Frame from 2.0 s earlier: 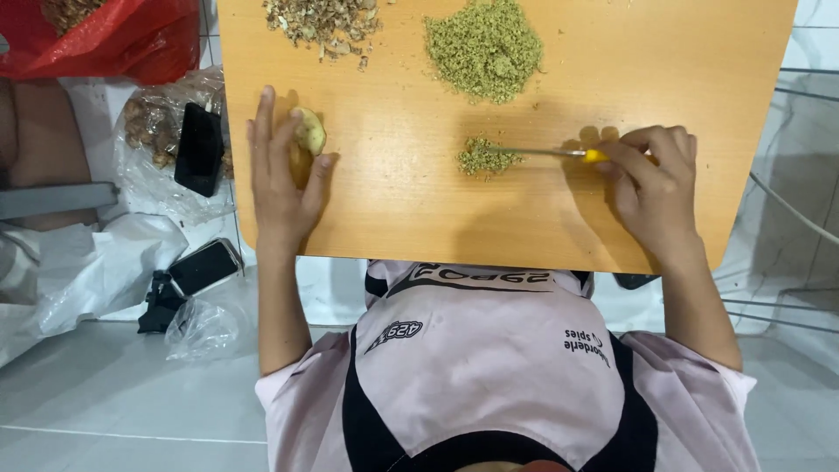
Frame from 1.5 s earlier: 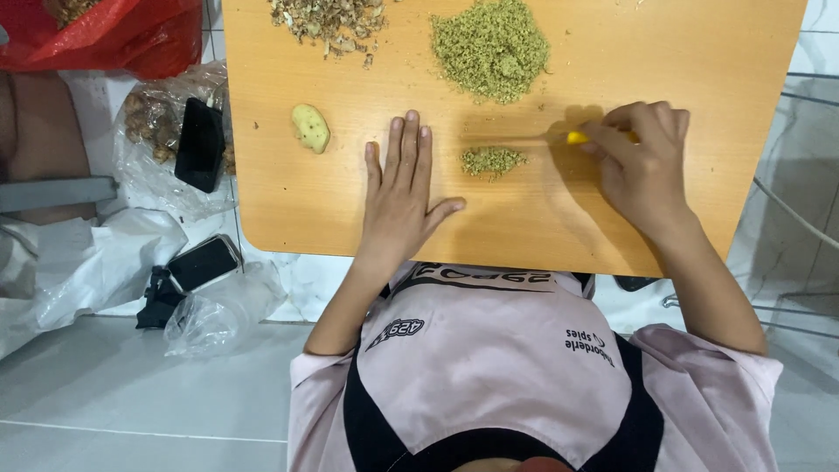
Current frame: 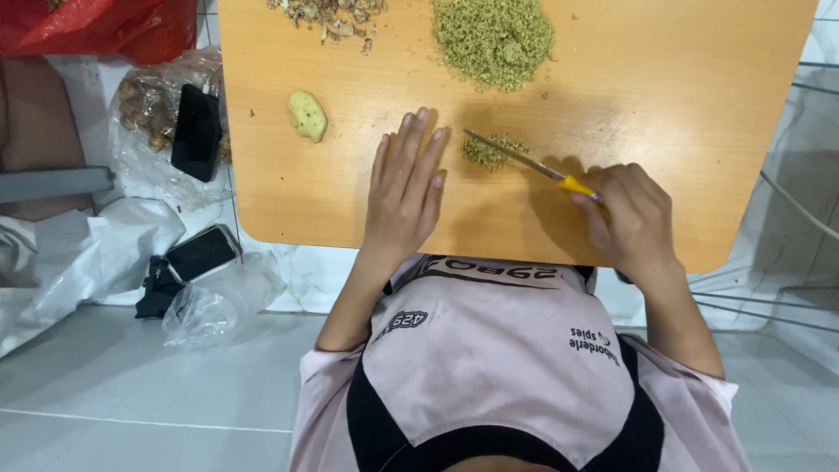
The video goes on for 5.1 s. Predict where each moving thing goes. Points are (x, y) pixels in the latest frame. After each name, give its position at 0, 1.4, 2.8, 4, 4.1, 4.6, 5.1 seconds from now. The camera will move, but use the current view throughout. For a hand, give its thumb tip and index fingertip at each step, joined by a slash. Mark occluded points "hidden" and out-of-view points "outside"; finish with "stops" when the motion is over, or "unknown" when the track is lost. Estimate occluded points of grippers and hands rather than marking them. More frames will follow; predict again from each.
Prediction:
small knife with yellow handle: (551, 174) (519, 176) (526, 182) (519, 179) (519, 180) (519, 177) (523, 171)
left hand: (438, 172)/(444, 131) (462, 188)/(461, 140) (456, 199)/(463, 163) (450, 183)/(455, 146) (450, 183)/(455, 146) (453, 186)/(451, 145) (456, 192)/(451, 147)
right hand: (572, 188)/(580, 179) (535, 182)/(537, 176) (545, 190)/(548, 185) (536, 186)/(542, 182) (535, 186)/(540, 180) (543, 178)/(541, 179) (548, 169)/(545, 173)

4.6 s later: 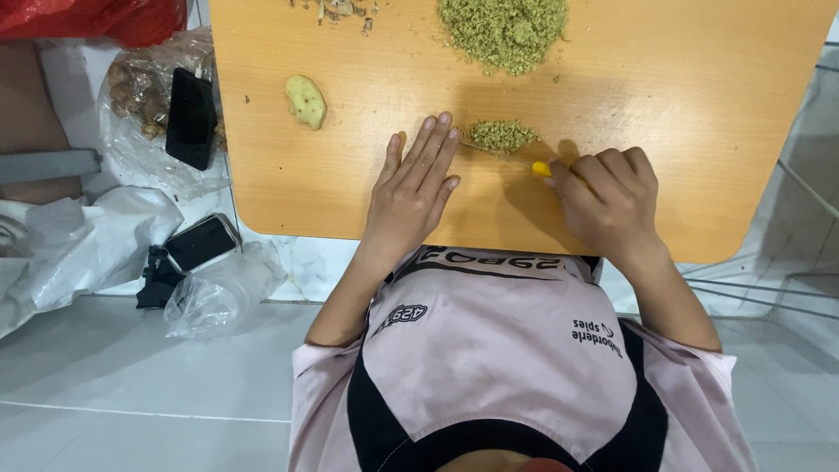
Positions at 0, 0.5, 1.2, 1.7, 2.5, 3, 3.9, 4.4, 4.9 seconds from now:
small knife with yellow handle: (530, 165) (533, 159) (541, 153) (545, 151) (551, 142) (562, 140) (561, 130) (555, 110) (550, 106)
left hand: (460, 175)/(458, 131) (463, 181)/(458, 134) (473, 184)/(469, 136) (477, 185)/(470, 138) (480, 181)/(473, 134) (485, 181)/(476, 136) (491, 182)/(481, 134) (484, 156)/(474, 102) (475, 147)/(469, 97)
right hand: (555, 166)/(553, 168) (561, 156)/(556, 161) (566, 148)/(570, 151) (578, 142)/(575, 152) (576, 124)/(576, 141) (596, 117)/(594, 135) (596, 114)/(587, 127) (575, 97)/(580, 103) (565, 97)/(572, 98)

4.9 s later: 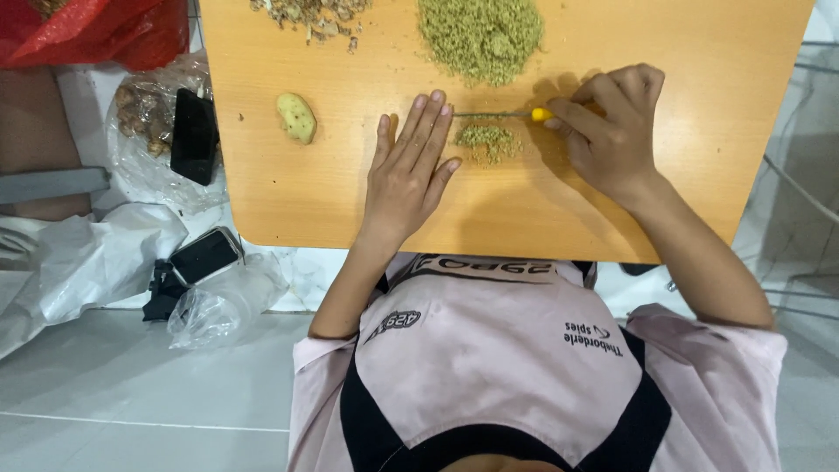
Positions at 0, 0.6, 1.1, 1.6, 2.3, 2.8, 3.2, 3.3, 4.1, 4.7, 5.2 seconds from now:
small knife with yellow handle: (527, 114) (524, 129) (533, 130) (534, 123) (528, 142) (518, 144) (521, 129) (528, 131) (530, 138) (532, 126) (532, 123)
left hand: (457, 156)/(448, 108) (448, 165)/(445, 130) (463, 174)/(455, 131) (470, 174)/(454, 131) (463, 174)/(451, 131) (447, 173)/(439, 133) (452, 174)/(441, 133) (454, 176)/(443, 135) (466, 176)/(448, 131) stops
right hand: (540, 106)/(548, 106) (558, 103)/(549, 123) (565, 116)/(567, 128) (561, 96)/(562, 118) (565, 131)/(562, 147) (555, 130)/(554, 148) (567, 108)/(553, 124) (605, 127)/(566, 126) (581, 124)/(560, 135) (576, 103)/(561, 128) (566, 98)/(565, 120)

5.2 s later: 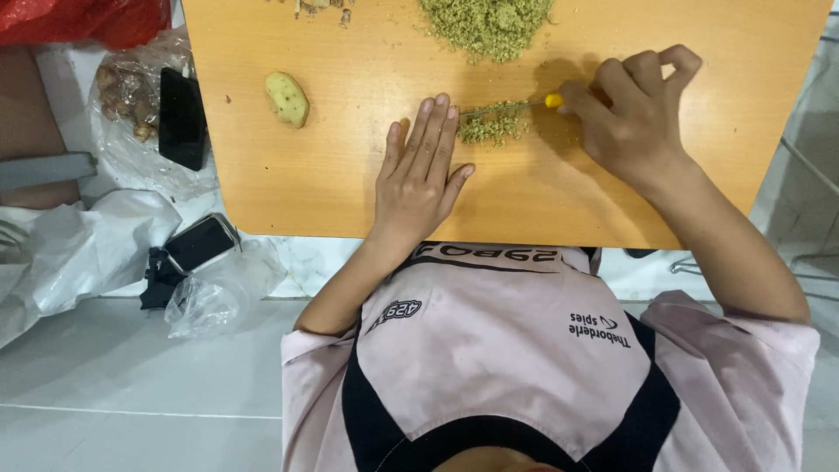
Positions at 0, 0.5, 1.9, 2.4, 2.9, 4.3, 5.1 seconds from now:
small knife with yellow handle: (540, 102) (538, 102) (531, 125) (535, 107) (524, 134) (534, 103) (532, 131)
left hand: (474, 162)/(453, 111) (473, 163)/(452, 111) (472, 173)/(446, 119) (472, 159)/(448, 97) (457, 181)/(438, 128) (474, 165)/(448, 104) (469, 196)/(443, 129)
right hand: (577, 74)/(575, 99) (574, 74)/(575, 102) (564, 110)/(570, 135) (555, 98)/(570, 108) (572, 122)/(562, 135) (559, 79)/(562, 95) (580, 120)/(568, 139)

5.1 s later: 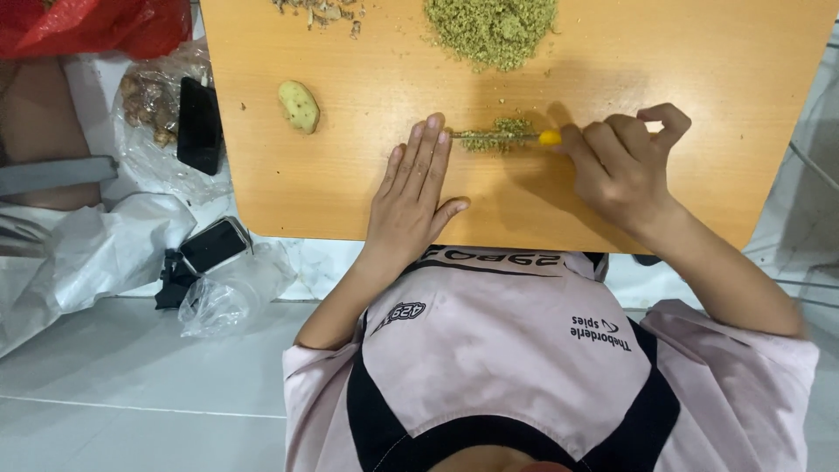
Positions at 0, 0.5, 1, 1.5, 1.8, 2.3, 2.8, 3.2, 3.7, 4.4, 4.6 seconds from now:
right hand: (582, 125)/(571, 144) (570, 127)/(574, 145) (569, 131)/(574, 148) (578, 131)/(579, 140) (564, 153)/(571, 155) (575, 142)/(575, 152) (564, 147)/(569, 156) (578, 131)/(580, 149) (564, 126)/(579, 151) (574, 110)/(593, 153) (563, 111)/(578, 138)

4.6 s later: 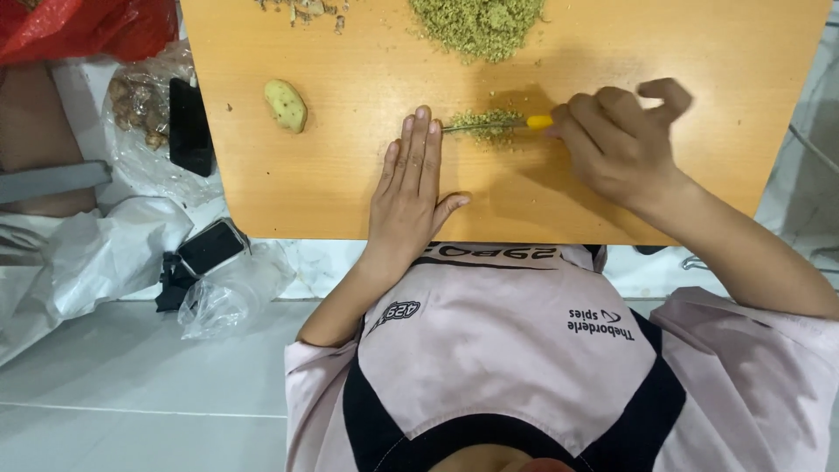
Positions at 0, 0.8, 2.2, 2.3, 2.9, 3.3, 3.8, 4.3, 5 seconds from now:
small knife with yellow handle: (526, 122) (529, 92) (523, 114) (524, 122) (530, 129) (531, 121) (533, 112) (531, 112) (533, 151)
left hand: (476, 196)/(434, 126) (473, 175)/(438, 100) (472, 195)/(432, 119) (471, 195)/(432, 121) (466, 184)/(436, 123) (472, 188)/(440, 126) (472, 192)/(440, 126) (474, 192)/(439, 126) (470, 213)/(444, 149)
right hand: (552, 101)/(569, 128) (549, 71)/(568, 85) (558, 100)/(565, 118) (564, 109)/(565, 126) (566, 117)/(565, 133) (565, 114)/(568, 122) (586, 96)/(577, 117) (571, 93)/(575, 116) (559, 151)/(573, 153)

